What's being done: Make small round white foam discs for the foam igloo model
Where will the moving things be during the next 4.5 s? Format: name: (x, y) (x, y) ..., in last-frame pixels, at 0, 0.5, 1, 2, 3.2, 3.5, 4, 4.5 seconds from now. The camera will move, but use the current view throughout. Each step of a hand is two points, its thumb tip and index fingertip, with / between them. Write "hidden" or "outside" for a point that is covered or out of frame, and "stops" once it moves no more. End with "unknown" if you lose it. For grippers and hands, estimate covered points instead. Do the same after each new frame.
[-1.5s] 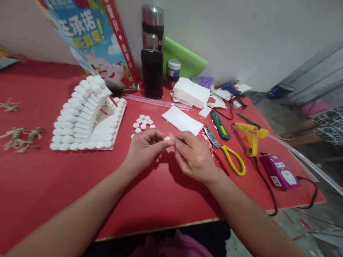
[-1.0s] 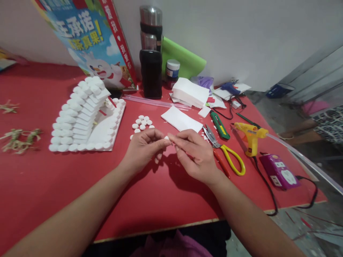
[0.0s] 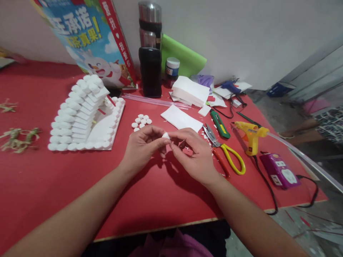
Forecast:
small white round disc: (166, 136) (167, 134) (167, 136) (166, 135) (170, 143) (169, 137) stops
left hand: (172, 140)/(164, 137) (171, 139)/(170, 130) (172, 140)/(169, 136) (169, 138)/(165, 139) (172, 144)/(174, 145) (172, 142)/(170, 137) (172, 141)/(170, 137) (172, 139)/(169, 142)
right hand: (173, 143)/(167, 137) (175, 143)/(168, 136) (176, 142)/(169, 136) (174, 142)/(177, 145) (170, 142)/(175, 147) (179, 129)/(176, 146) (172, 138)/(176, 142) (175, 141)/(173, 138)

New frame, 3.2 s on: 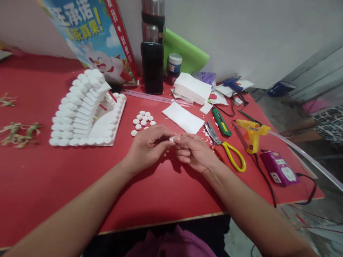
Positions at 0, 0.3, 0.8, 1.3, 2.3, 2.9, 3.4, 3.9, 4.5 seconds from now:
small white round disc: (172, 139) (172, 133) (172, 134) (172, 136) (173, 135) (176, 138) (177, 133) (175, 133) (174, 135)
scissors with red and yellow handles: (222, 144) (222, 144) (222, 144) (222, 144) (219, 143) (227, 143) (193, 145) (187, 146) (193, 147)
left hand: (174, 140)/(176, 141) (175, 138)/(172, 133) (174, 137)/(172, 133) (174, 135)/(171, 139) (173, 137)/(170, 133) stops
right hand: (173, 138)/(177, 143) (181, 125)/(177, 142) (174, 135)/(178, 138) (177, 137)/(175, 134) (222, 157)/(224, 143) (224, 153)/(224, 138) (178, 162)/(189, 141) (175, 159)/(184, 144) (182, 153)/(189, 140)

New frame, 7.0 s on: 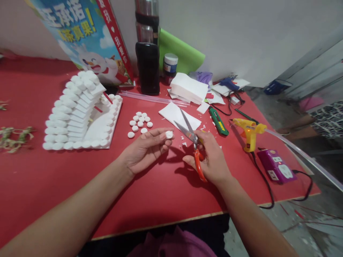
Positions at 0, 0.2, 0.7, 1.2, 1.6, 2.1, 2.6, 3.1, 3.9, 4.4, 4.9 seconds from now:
scissors with red and yellow handles: (196, 143) (190, 146) (188, 147) (187, 147) (188, 148) (188, 147) (187, 147) (195, 144) (188, 147) stops
right hand: (182, 156)/(191, 134) (177, 160)/(184, 137) (175, 161)/(182, 139) (176, 161)/(183, 141) (180, 157)/(185, 141) (178, 158)/(184, 137) (179, 156)/(184, 138) (185, 150)/(189, 136) (178, 157)/(183, 137) stops

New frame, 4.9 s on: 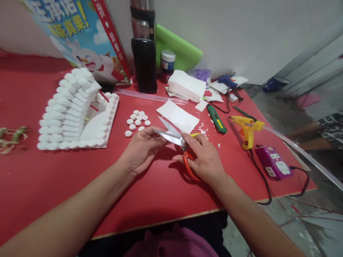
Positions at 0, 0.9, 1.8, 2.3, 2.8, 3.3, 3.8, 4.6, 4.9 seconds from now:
small white round disc: (168, 133) (165, 133) (168, 134) (168, 135) (170, 141) (170, 141) (170, 140) (169, 140) (162, 133)
scissors with red and yellow handles: (185, 145) (214, 140) (221, 143) (217, 140) stops
left hand: (171, 138)/(165, 133) (167, 133)/(167, 134) (171, 138)/(170, 132) (170, 136)/(172, 134) (177, 144)/(172, 142) (176, 147)/(174, 145) (173, 144)/(172, 143) stops
right hand: (176, 154)/(181, 134) (210, 144)/(213, 133) (218, 149)/(225, 135) (214, 145)/(220, 133) (204, 135)/(206, 129) (168, 138)/(177, 146) (169, 134)/(176, 144) (166, 136)/(176, 144) (166, 137)/(176, 143)

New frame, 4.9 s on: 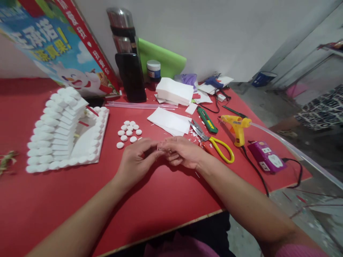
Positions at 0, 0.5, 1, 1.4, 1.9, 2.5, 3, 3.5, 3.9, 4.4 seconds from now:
small white round disc: (152, 142) (139, 132) (125, 122) hidden hidden hidden hidden hidden hidden hidden
thin white sheet: (169, 121) (169, 121) (169, 121) (169, 121) (169, 121) (169, 121) (169, 121) (166, 118) (168, 106) (165, 141)
left hand: (162, 149)/(164, 149) (163, 150)/(162, 148) (128, 124)/(125, 120) (147, 137)/(147, 138) (132, 129)/(137, 124) (141, 135)/(147, 132) (141, 134)/(146, 130) (144, 136)/(149, 135) (145, 134)/(139, 115) (152, 140)/(151, 129)
right hand: (155, 147)/(167, 151) (152, 151)/(170, 149) (176, 123)/(176, 127) (178, 127)/(173, 127) (131, 184)/(135, 155) (147, 173)/(161, 141) (174, 144)/(173, 134) (180, 123)/(180, 127) (182, 117)/(179, 120) (168, 135)/(168, 142)

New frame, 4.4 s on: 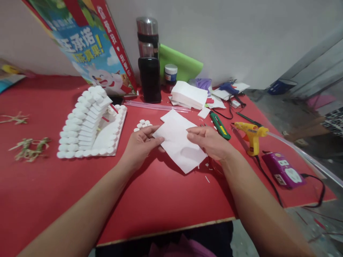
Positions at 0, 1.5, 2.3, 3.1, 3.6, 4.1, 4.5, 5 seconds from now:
thin white sheet: (179, 141) (181, 154) (182, 155) (184, 151) (185, 149) (190, 160) (189, 160) (192, 158)
left hand: (167, 139)/(165, 129) (174, 143)/(170, 149) (166, 142)/(174, 140) (172, 146)/(170, 144) (167, 141)/(167, 140) (172, 150)/(171, 149) stops
right hand: (183, 136)/(181, 142) (179, 137)/(175, 135) (183, 147)/(176, 143) (179, 150)/(176, 142) (185, 146)/(177, 144) (182, 131)/(177, 138) (169, 150)/(177, 159) (171, 147)/(178, 152)

